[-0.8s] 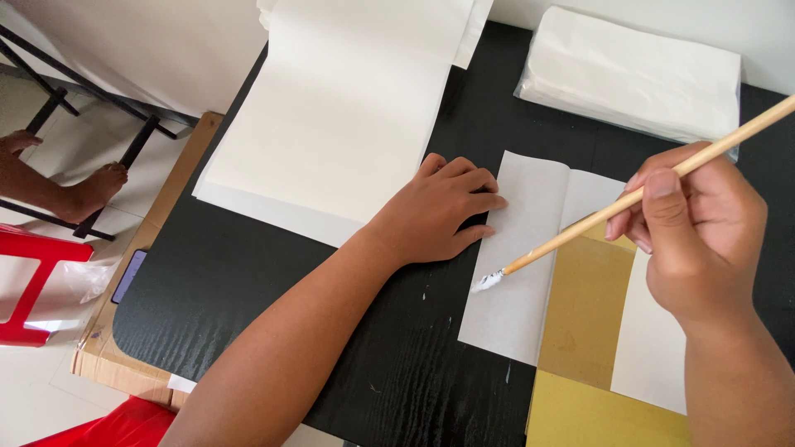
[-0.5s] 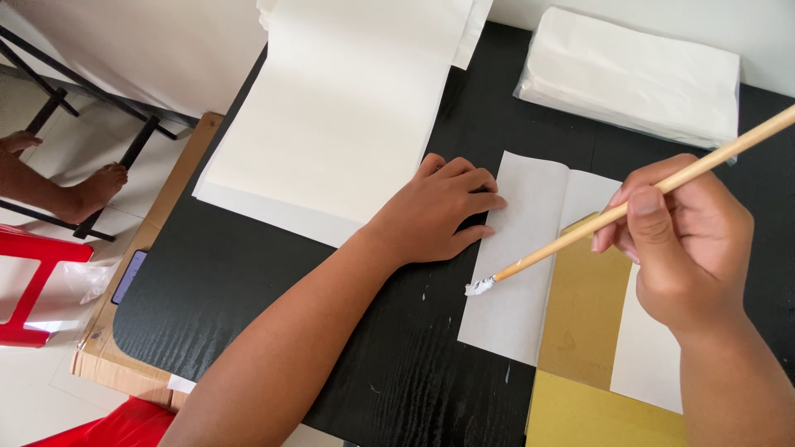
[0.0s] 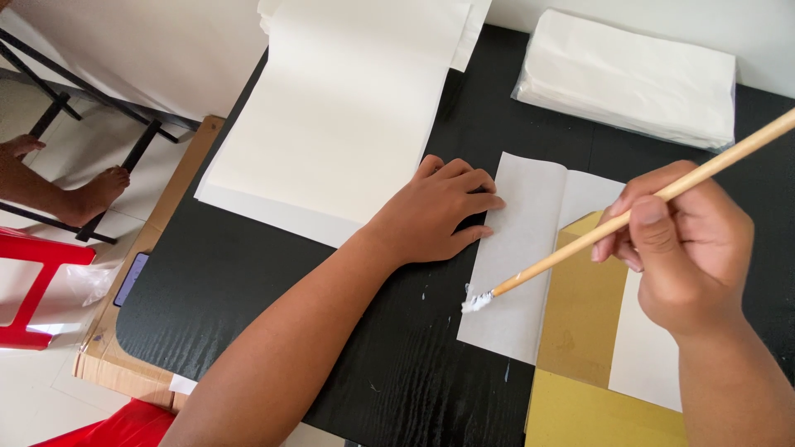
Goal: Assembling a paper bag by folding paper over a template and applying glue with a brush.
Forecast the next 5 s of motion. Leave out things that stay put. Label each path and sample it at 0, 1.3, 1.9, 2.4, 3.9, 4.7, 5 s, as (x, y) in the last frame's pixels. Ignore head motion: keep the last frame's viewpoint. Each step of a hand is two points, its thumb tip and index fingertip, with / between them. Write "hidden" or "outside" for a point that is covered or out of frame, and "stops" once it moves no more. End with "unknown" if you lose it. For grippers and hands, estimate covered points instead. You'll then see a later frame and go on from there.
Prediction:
wooden-handled glue brush: (630, 215) (627, 254) (625, 259) (625, 269) (648, 217) (641, 232) (641, 231)
left hand: (489, 230)/(496, 209) (488, 230)/(495, 209) (489, 230)/(495, 208) (489, 230)/(495, 208) (452, 198)/(497, 199) stops
right hand: (639, 201)/(620, 218) (648, 244)/(626, 245) (642, 256)/(622, 255) (627, 269)/(607, 268) (700, 202)/(677, 208) (660, 227)/(643, 227) (665, 228)/(646, 225)

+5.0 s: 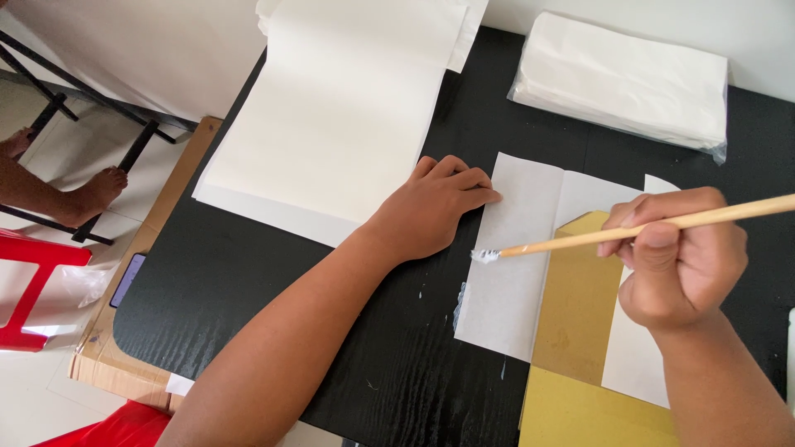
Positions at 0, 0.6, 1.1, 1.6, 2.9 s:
wooden-handled glue brush: (634, 231) (629, 241) (633, 240) (630, 248) (630, 261)
right hand: (656, 228)/(638, 225) (660, 233)/(639, 232) (673, 236)/(670, 228) (622, 253)/(624, 244) (619, 265)/(615, 257)

